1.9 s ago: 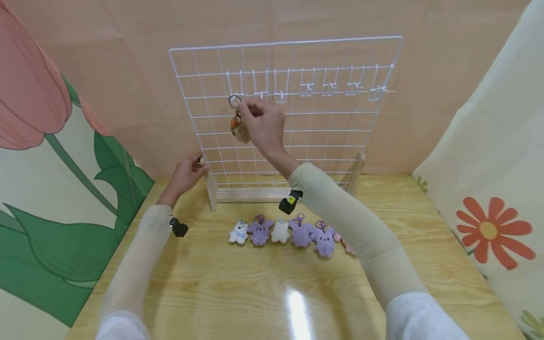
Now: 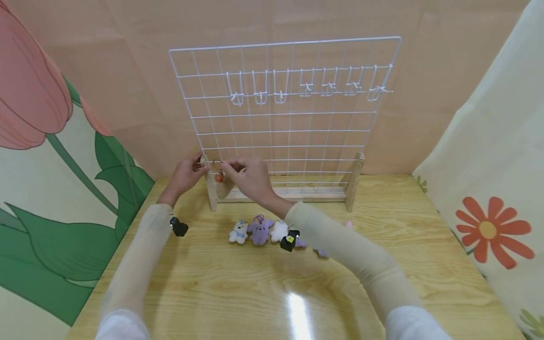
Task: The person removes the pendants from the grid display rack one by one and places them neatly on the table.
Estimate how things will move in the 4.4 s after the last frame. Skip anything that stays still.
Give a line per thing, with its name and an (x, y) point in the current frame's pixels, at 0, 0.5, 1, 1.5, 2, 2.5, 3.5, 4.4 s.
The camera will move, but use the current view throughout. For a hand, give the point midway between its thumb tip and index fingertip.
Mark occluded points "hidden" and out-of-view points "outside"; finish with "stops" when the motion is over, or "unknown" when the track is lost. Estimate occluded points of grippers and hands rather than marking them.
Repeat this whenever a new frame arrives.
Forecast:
brown plush keychain pendant: (224, 185) (220, 201) (217, 214) (213, 227) (209, 236) (212, 235) (219, 232) (222, 226)
right hand: (232, 166) (228, 184) (225, 199) (221, 210) (218, 218) (224, 218) (227, 215) (237, 216)

